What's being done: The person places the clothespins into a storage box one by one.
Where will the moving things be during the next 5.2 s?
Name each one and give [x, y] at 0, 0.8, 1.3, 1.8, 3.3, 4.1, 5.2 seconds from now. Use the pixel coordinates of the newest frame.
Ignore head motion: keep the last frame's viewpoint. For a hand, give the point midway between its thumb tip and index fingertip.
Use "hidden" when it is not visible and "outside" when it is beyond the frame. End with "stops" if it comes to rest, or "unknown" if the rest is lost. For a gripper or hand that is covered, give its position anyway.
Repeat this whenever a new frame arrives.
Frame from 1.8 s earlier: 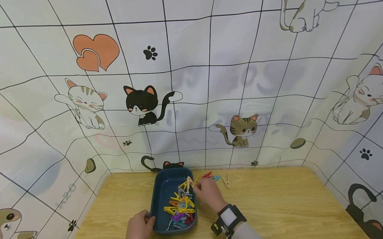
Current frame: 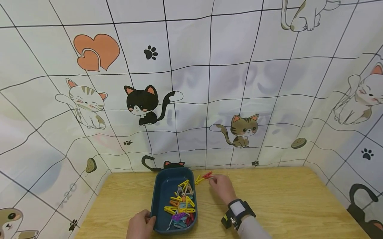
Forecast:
light blue clothespin: hidden [214, 178] [216, 179] [215, 177] [185, 186] [187, 191] [187, 191]
right hand: [213, 183] [217, 185] [219, 185] [218, 186] [193, 194] [196, 193] [224, 175]

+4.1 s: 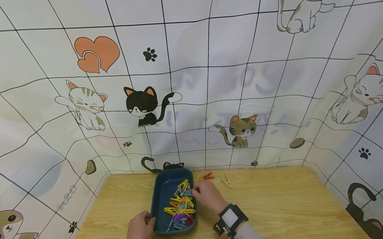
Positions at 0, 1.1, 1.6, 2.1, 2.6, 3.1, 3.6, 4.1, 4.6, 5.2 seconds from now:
cream clothespin: [226, 181] [226, 181] [226, 181] [226, 182] [226, 182] [224, 180] [209, 178] [192, 187] [182, 195] [177, 194]
right hand: [196, 193] [223, 176] [232, 178] [232, 181] [233, 183] [228, 180] [215, 180] [199, 188] [192, 195] [193, 192]

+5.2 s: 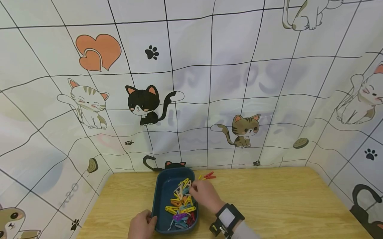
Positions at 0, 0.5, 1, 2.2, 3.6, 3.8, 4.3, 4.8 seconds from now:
red clothespin: [210, 176] [210, 176] [210, 176] [210, 176] [208, 176] [205, 174] [195, 175] [185, 186]
right hand: [194, 192] [204, 180] [212, 177] [218, 180] [214, 181] [211, 180] [201, 181] [195, 191]

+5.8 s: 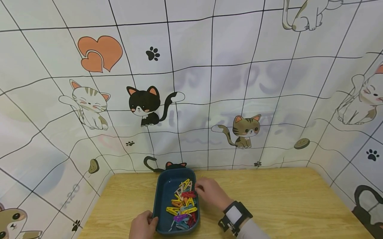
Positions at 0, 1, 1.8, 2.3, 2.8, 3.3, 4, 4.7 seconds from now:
yellow clothespin: [201, 181] [201, 181] [202, 180] [201, 181] [202, 183] [202, 183] [201, 174] [181, 188]
right hand: [198, 190] [207, 178] [210, 179] [210, 184] [210, 186] [210, 186] [208, 179] [190, 191]

